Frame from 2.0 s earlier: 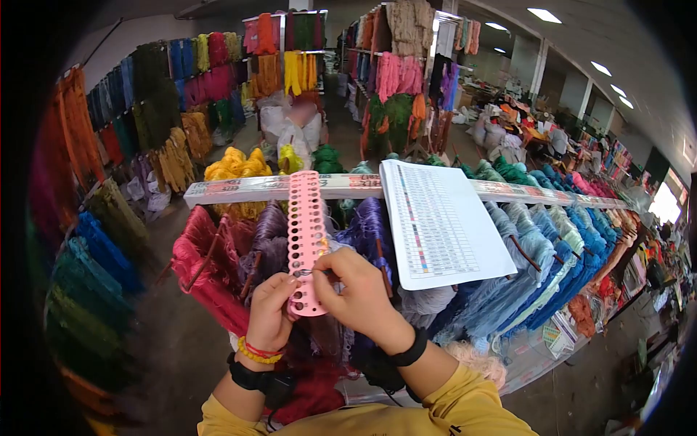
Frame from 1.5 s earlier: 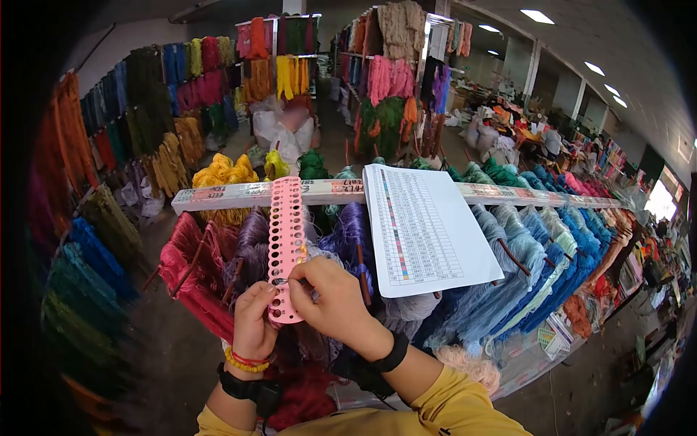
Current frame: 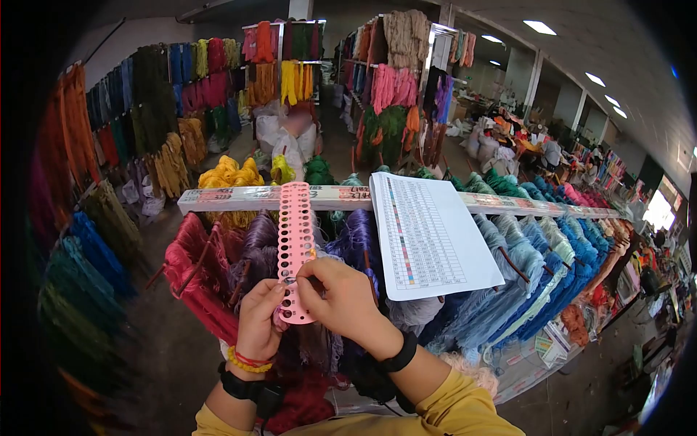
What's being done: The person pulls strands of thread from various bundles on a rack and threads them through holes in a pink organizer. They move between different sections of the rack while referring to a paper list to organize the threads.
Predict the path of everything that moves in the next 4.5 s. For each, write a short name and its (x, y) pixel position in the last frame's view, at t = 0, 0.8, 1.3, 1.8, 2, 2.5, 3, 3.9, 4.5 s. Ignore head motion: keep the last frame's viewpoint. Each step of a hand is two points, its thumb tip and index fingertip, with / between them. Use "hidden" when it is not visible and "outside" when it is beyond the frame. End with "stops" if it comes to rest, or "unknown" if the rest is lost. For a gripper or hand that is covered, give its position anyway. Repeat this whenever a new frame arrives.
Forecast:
pink perforated thread organizer: (295, 252) (292, 254) (290, 255) (287, 258) (286, 257) (288, 257) (282, 261) (291, 257) (275, 266)
teal thread strand: (289, 281) (288, 275) (293, 276) (289, 285) (288, 286) (280, 294) (257, 294) (268, 303) (237, 325)
left hand: (279, 286)/(285, 285) (272, 284)/(285, 281) (279, 288)/(289, 281) (283, 290)/(293, 284) (283, 291)/(292, 285) (275, 296)/(282, 293) (234, 311)/(258, 295) (237, 314)/(259, 305) (141, 352)/(148, 363)
right hand: (304, 282)/(307, 276) (304, 276)/(307, 272) (306, 275)/(306, 267) (297, 286)/(301, 282) (296, 289)/(299, 284) (298, 293)/(300, 287) (301, 283)/(308, 278) (309, 276)/(313, 258) (304, 291)/(300, 279)

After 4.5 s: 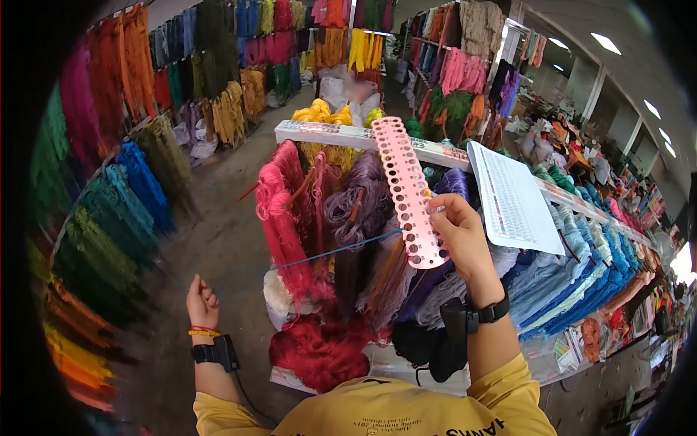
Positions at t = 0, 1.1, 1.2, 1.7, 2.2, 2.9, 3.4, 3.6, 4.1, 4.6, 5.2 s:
pink perforated thread organizer: (408, 191) (385, 275) (387, 295) (300, 392) (140, 432) hidden hidden hidden (59, 311) (93, 229) (162, 145)
printed paper color list: (514, 202) (515, 202) (513, 201) (517, 198) (456, 282) (136, 372) (98, 333) (93, 309) (95, 261) (135, 206) (203, 135)
teal thread strand: (316, 257) (392, 353) (397, 372) (366, 427) outside hidden hidden hidden hidden hidden hidden
left hand: (195, 275)/(201, 288) (398, 323)/(404, 314) (403, 344)/(408, 332) (345, 414)/(340, 394) outside unknown
right hand: (431, 217)/(429, 206) (561, 214)/(566, 219) (554, 214)/(557, 228) (558, 202)/(556, 206) (558, 348)/(568, 320) (138, 403)/(141, 397) (88, 333)/(92, 331) (84, 306)/(87, 304) (88, 258)/(92, 257) (133, 207)/(136, 206) (209, 128)/(212, 129)

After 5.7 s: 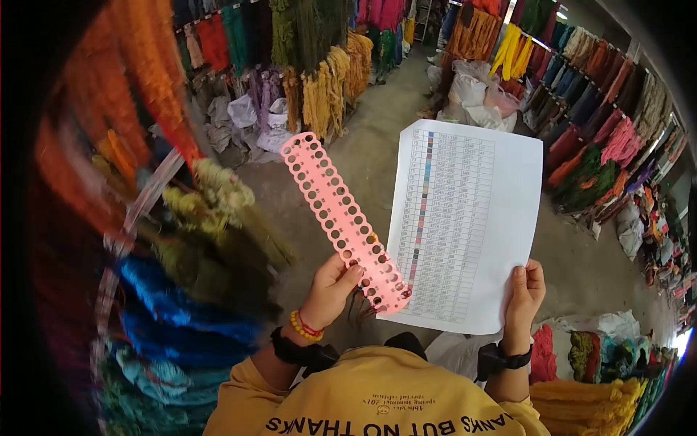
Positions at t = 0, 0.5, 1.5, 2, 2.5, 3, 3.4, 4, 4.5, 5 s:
pink perforated thread organizer: (345, 222) (321, 110) (226, 85) (228, 86) (189, 108) (161, 151) (139, 182) (116, 220) (95, 253) (95, 282)
printed paper color list: (466, 227) (395, 105) (253, 67) (251, 68) (207, 90) (163, 128) (139, 158) (104, 206) (84, 249) (82, 290)
teal thread strand: hidden hidden hidden hidden (210, 101) (177, 137) (152, 168) hidden hidden (98, 268)
left hand: (358, 268)/(366, 255) (335, 125)/(337, 123) (236, 84)/(237, 85) (240, 84)/(239, 85) (199, 103)/(199, 105) (170, 142)/(169, 144) (145, 173)/(146, 175) (119, 210)/(119, 213) (98, 241)/(98, 246) (95, 273)/(97, 279)
right hand: (519, 266)/(518, 264) (434, 97)/(433, 99) (273, 51)/(273, 53) (270, 49)/(269, 51) (220, 70)/(220, 73) (169, 108)/(171, 111) (143, 139)/(144, 140) (103, 190)/(105, 190) (79, 235)/(80, 236) (75, 277)/(77, 280)

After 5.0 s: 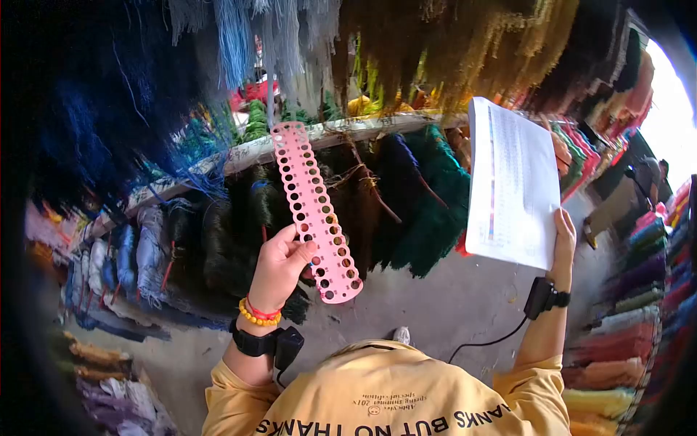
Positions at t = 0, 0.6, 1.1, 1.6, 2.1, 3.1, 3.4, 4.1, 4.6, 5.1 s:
pink perforated thread organizer: (314, 213) (328, 204) (349, 301) (331, 329) (357, 291) (373, 321) (414, 314) (432, 326) (436, 286) (428, 290)
printed paper color list: (514, 185) (481, 172) stops
teal thread strand: (315, 264) (334, 253) (323, 324) hidden hidden hidden hidden hidden (466, 321) (463, 317)
left hand: (316, 244)/(320, 228) (307, 231)/(313, 226) (333, 237)/(317, 222) (334, 258)/(331, 237) (321, 306)/(325, 279) (398, 296)/(398, 289) (436, 300)/(439, 291) (467, 306)/(469, 298) (460, 327)/(462, 318) (465, 323)/(460, 322)
right hand: (559, 210)/(550, 208) (534, 194)/(521, 194) (372, 274)/(367, 263) (339, 322)/(339, 319) (358, 301)/(363, 299) (415, 306)/(418, 305) (466, 305)/(465, 292) (485, 311)/(478, 311) (497, 296)/(494, 301) (490, 303)/(486, 303)

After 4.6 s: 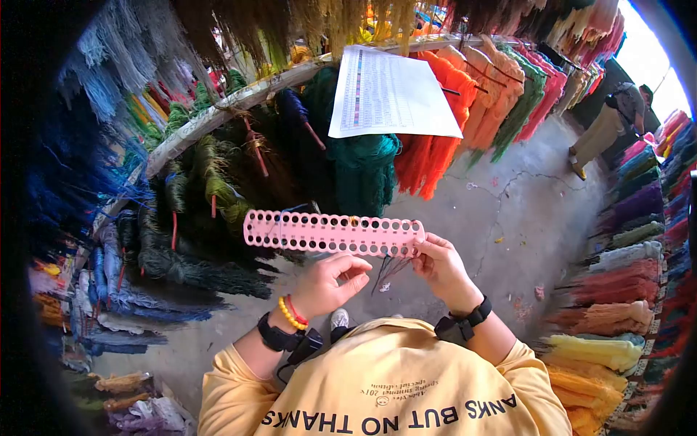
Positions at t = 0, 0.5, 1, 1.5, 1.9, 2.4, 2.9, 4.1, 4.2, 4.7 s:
pink perforated thread organizer: (333, 233) (329, 239) (331, 229) (345, 204) (331, 212) (324, 267) (216, 231) (211, 225) (212, 224) (214, 220)
teal thread strand: (381, 270) (380, 266) (382, 267) (352, 292) (373, 268) (401, 281) (293, 254) (261, 219) (262, 218) hidden
left hand: (365, 279)/(367, 268) (384, 273)/(381, 272) (388, 269)/(392, 276) (309, 345)/(309, 349) (306, 311)/(298, 296) (315, 284)/(323, 274) (196, 247)/(206, 246) (213, 234)/(221, 230) (212, 234)/(220, 230) (221, 237)/(223, 236)
right hand: (418, 236)/(416, 243) (413, 246)/(408, 246) (414, 247)/(410, 249) (431, 237)/(428, 239) (416, 243)/(413, 243) (428, 250)/(425, 254) (296, 200)/(292, 209) (282, 185)/(279, 188) (285, 186)/(279, 185) (352, 186)/(347, 190)

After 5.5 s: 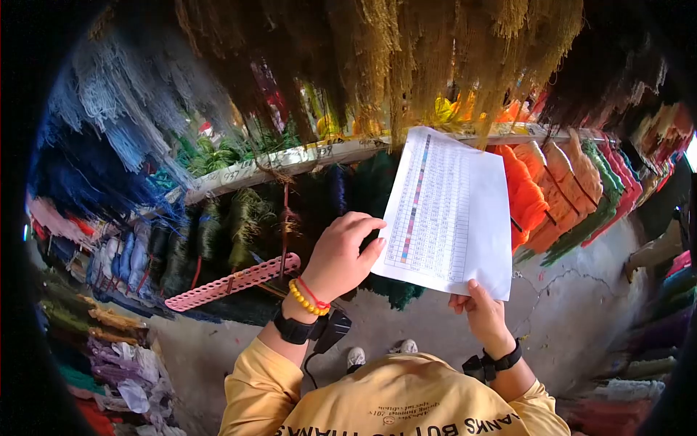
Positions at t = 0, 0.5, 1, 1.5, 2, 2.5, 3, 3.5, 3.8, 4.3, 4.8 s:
printed paper color list: (449, 214) (451, 214) (449, 215) (451, 216) (460, 202) (460, 202) hidden hidden hidden hidden hidden
left hand: (378, 239)/(381, 225) (393, 239)/(397, 224) (394, 242)/(399, 225) (395, 241)/(393, 219) (520, 361)/(523, 343) (640, 258)/(640, 250) (658, 236)/(658, 236) (654, 213)/(652, 212) (658, 205)/(656, 204) (660, 191)/(659, 189) (645, 175)/(642, 167)
right hand: (473, 280)/(461, 291) (477, 280)/(466, 291) (477, 283)/(464, 285) (478, 315)/(467, 318) (583, 312)/(578, 316) (624, 284)/(621, 287) (625, 351)/(623, 351) (661, 231)/(659, 232) (660, 213)/(659, 214) (652, 177)/(650, 176) (645, 176)/(643, 175)

